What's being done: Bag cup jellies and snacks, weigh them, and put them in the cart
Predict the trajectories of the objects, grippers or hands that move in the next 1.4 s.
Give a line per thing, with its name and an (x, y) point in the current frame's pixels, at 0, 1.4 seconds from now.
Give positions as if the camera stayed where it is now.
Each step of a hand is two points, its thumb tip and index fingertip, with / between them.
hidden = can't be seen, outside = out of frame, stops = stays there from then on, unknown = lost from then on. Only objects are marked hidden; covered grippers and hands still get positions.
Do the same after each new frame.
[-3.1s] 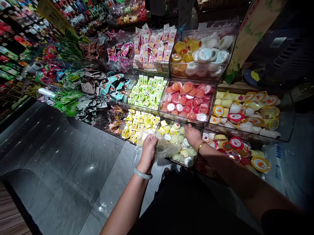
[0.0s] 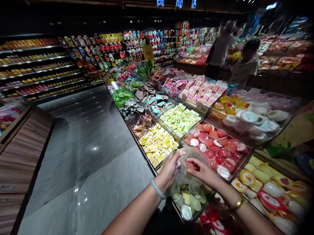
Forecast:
left hand: (182, 152)/(187, 155) (175, 158)/(180, 160)
right hand: (189, 169)/(186, 163) (194, 162)/(192, 152)

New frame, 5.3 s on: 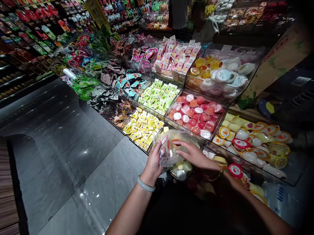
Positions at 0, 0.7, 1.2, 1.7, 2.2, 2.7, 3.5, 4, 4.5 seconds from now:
translucent plastic bag: (174, 148) (182, 151) (191, 154) (194, 156) (195, 165) (192, 167) (189, 167) (192, 180) hidden
white jelly cup: hidden (214, 156) hidden hidden hidden (183, 156) (188, 162) (191, 167) hidden
left hand: (162, 140)/(166, 143) (170, 146)/(174, 143) (184, 148)/(185, 150) (191, 149)/(188, 150) (196, 155)/(196, 152) (189, 153)/(193, 150) (191, 156)/(192, 148) (190, 164)/(189, 144) unknown
right hand: (177, 151)/(173, 144) (220, 159)/(217, 156) (208, 163)/(205, 162) (214, 165)/(210, 156) (182, 167)/(179, 161) (217, 199)/(218, 192) (188, 163)/(184, 160) (217, 170)/(212, 171) unknown

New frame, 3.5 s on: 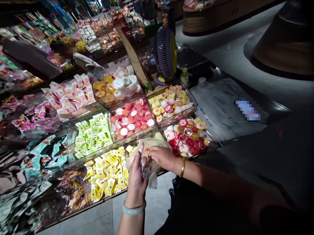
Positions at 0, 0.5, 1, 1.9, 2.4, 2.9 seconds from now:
translucent plastic bag: (150, 159) (146, 167) outside outside outside outside
left hand: (141, 151)/(143, 144) (121, 164)/(120, 150) (309, 127)/(247, 120) outside outside outside
right hand: (153, 155)/(149, 156) (157, 141)/(159, 144) outside outside unknown

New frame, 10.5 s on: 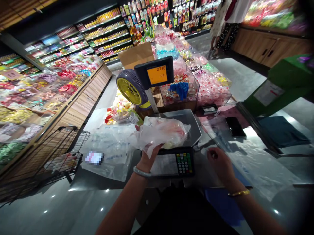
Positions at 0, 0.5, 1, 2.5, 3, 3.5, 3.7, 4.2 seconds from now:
translucent plastic bag: hidden hidden (156, 128) hidden (161, 122) (142, 135) (123, 154) outside
white price label: (205, 151) (196, 133) (196, 164) (192, 130) (190, 130) (184, 143) (161, 160) outside
right hand: (208, 153)/(208, 151) (198, 134)/(200, 133) (202, 167)/(199, 167) (192, 129)/(193, 131) (187, 130)/(189, 125) (181, 144)/(183, 142) (177, 148)/(179, 144) outside

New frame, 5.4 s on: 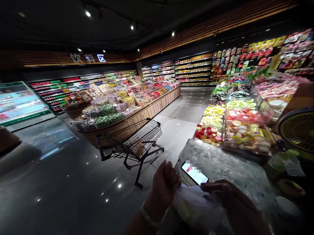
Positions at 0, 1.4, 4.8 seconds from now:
translucent plastic bag: (196, 209) (176, 167) hidden
left hand: (167, 159)/(167, 174) (188, 159)/(187, 164) unknown
right hand: (222, 186)/(207, 187) (187, 154)/(180, 150) unknown

